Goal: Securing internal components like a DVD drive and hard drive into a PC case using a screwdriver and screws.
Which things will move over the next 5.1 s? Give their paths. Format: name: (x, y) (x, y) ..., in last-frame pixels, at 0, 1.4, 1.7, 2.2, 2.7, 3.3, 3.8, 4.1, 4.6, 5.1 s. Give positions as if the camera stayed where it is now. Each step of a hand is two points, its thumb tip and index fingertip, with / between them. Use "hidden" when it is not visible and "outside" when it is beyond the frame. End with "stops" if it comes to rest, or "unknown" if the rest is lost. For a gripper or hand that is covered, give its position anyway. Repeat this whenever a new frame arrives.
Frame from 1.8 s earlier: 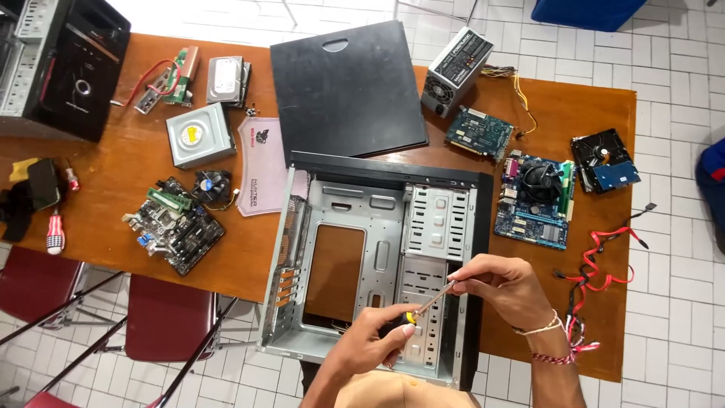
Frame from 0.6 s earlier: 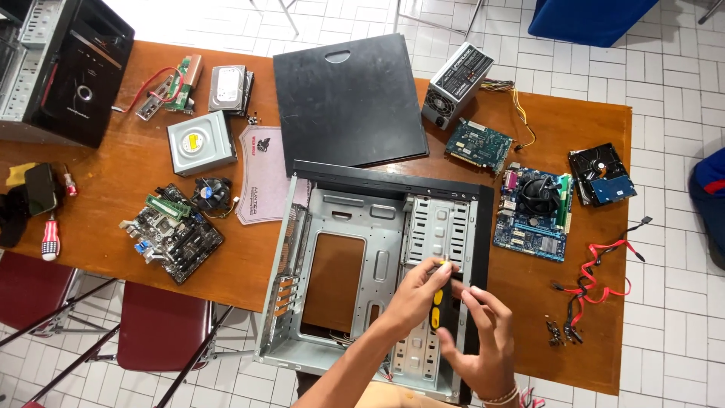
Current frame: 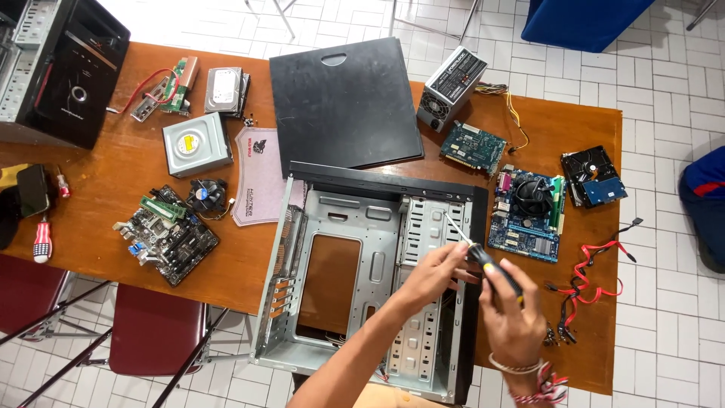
black and yellow screwdriver: (480, 256) (494, 195) (493, 191) (493, 183) (490, 185) (490, 186) (489, 186) (487, 191) stops
left hand: (465, 247)/(478, 258) (343, 281)/(332, 262) (352, 297)/(328, 261) (353, 307)/(330, 263) stops
right hand: (483, 284)/(492, 271) (505, 208)/(492, 195) (497, 201)/(484, 188) (478, 193)/(507, 178) (503, 190)/(503, 173) (510, 189)/(502, 177) (478, 192)/(508, 181) (471, 193)/(513, 182) (502, 194)/(494, 183) (482, 196)/(502, 185)

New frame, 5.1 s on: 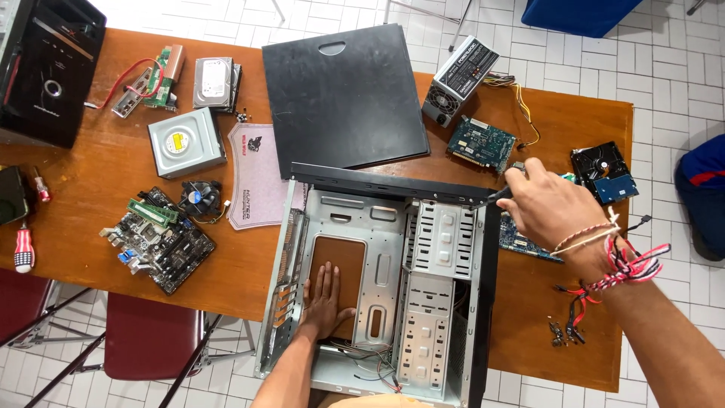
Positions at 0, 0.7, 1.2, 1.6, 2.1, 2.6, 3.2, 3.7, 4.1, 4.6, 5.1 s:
right hand: (500, 202)/(521, 190) (528, 208)/(530, 190) (545, 192)/(518, 189) (502, 208)/(526, 188) (520, 217)/(529, 169) (531, 197)/(511, 196) (491, 194)/(519, 182) (521, 203)/(522, 169) (515, 200)/(504, 192) (495, 199)/(527, 189) (534, 208)/(530, 191)

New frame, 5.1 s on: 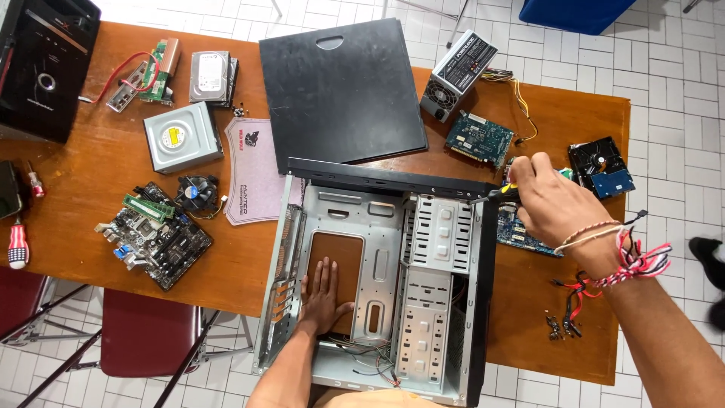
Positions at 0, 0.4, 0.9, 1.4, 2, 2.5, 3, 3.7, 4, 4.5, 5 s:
left hand: (357, 304)/(334, 265) (357, 304)/(334, 265) (356, 304)/(334, 265) (356, 304)/(334, 265) (357, 304)/(334, 265) (356, 303)/(334, 264) (357, 304)/(334, 265) (357, 304)/(334, 265) (357, 304)/(334, 265) (355, 303)/(333, 264) (353, 280)/(346, 265)
right hand: (531, 202)/(526, 185) (531, 193)/(516, 185) (507, 206)/(513, 182) (494, 194)/(526, 186) (516, 206)/(518, 185) (496, 202)/(518, 186) (488, 193)/(526, 186) (495, 199)/(507, 181) (490, 196)/(521, 185) (501, 215)/(508, 180) (505, 208)/(504, 191)

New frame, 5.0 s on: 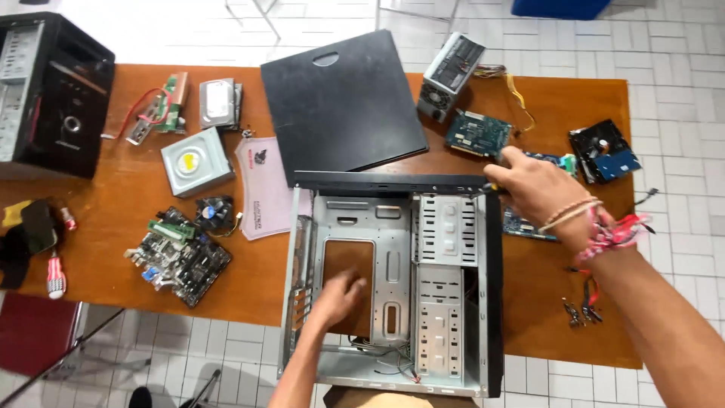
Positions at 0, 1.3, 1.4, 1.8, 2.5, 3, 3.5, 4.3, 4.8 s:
black and yellow screwdriver: (494, 187) (508, 187) (507, 186) (513, 182) (511, 186) (522, 187) (516, 188) (523, 194) (513, 183)
left hand: (363, 281)/(355, 268) (312, 262)/(306, 235) (313, 260)/(306, 234) (311, 258)/(305, 233) (315, 258)/(305, 235) stops
right hand: (501, 197)/(498, 180) (497, 193)/(515, 180) (494, 189)/(516, 182) (504, 188)/(523, 184) (515, 197)/(519, 182) (510, 188)/(538, 181) (531, 198)/(534, 188) (547, 196)/(537, 188) (517, 192)/(519, 173)

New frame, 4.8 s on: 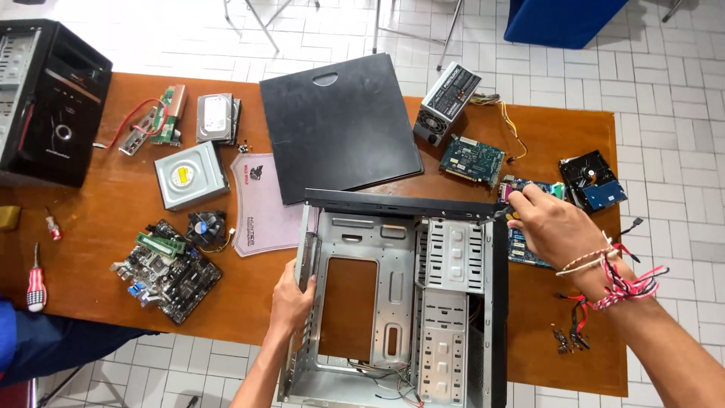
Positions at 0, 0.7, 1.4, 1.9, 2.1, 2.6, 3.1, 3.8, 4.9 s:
black and yellow screwdriver: (510, 214) (510, 217) (511, 216) (501, 223) (510, 224) (498, 219) (487, 220) (498, 224) (514, 335)
right hand: (513, 223)/(516, 205) (506, 225)/(531, 217) (499, 224)/(543, 226) (512, 227)/(524, 211) (514, 227)/(547, 220) (525, 205)/(528, 215) (500, 220)/(518, 213) (503, 220)/(536, 221) (507, 346)/(521, 353)

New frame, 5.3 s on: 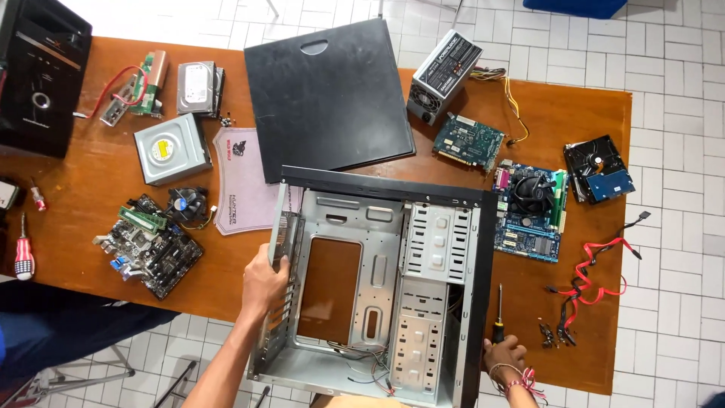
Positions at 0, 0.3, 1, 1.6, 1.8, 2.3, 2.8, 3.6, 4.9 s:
open PC case: (375, 286) (377, 285) (377, 284) (374, 288) (374, 286) (383, 286) (387, 272) (388, 275) (372, 322)
black hard drive with blue circuit board: (600, 168) (600, 168) (600, 168) (600, 168) (600, 168) (600, 168) (600, 173) (602, 179) (400, 319)
left hand: (284, 257)/(281, 254) (284, 257)/(280, 256) (283, 256)/(281, 257) (285, 257)/(281, 259) (285, 256)/(283, 257) (292, 261)/(288, 263) (290, 256)/(287, 258) (290, 255)/(285, 257) (398, 352)/(395, 311)
right hand: (488, 337)/(504, 347) (488, 339)/(506, 346) (488, 339)/(505, 348) (489, 339)/(506, 346) (489, 339)/(505, 345) (557, 263)/(552, 281) (615, 189)/(623, 211) (609, 197)/(611, 200) (407, 357)/(414, 332)

